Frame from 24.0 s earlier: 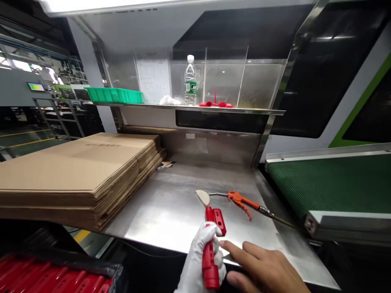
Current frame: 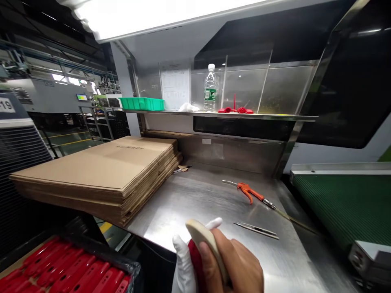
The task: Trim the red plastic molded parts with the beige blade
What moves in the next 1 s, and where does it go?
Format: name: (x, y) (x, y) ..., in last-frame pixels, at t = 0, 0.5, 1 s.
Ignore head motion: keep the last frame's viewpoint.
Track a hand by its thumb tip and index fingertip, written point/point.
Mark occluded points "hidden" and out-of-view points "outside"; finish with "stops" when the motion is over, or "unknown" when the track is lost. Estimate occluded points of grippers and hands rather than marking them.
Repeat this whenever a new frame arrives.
red cylindrical plastic part: hidden (218, 245) (195, 229)
flat red plastic part with hole: (195, 259) (202, 256) (180, 238)
left hand: (180, 235)/(201, 223) (179, 230)/(205, 215) (165, 212)/(188, 201)

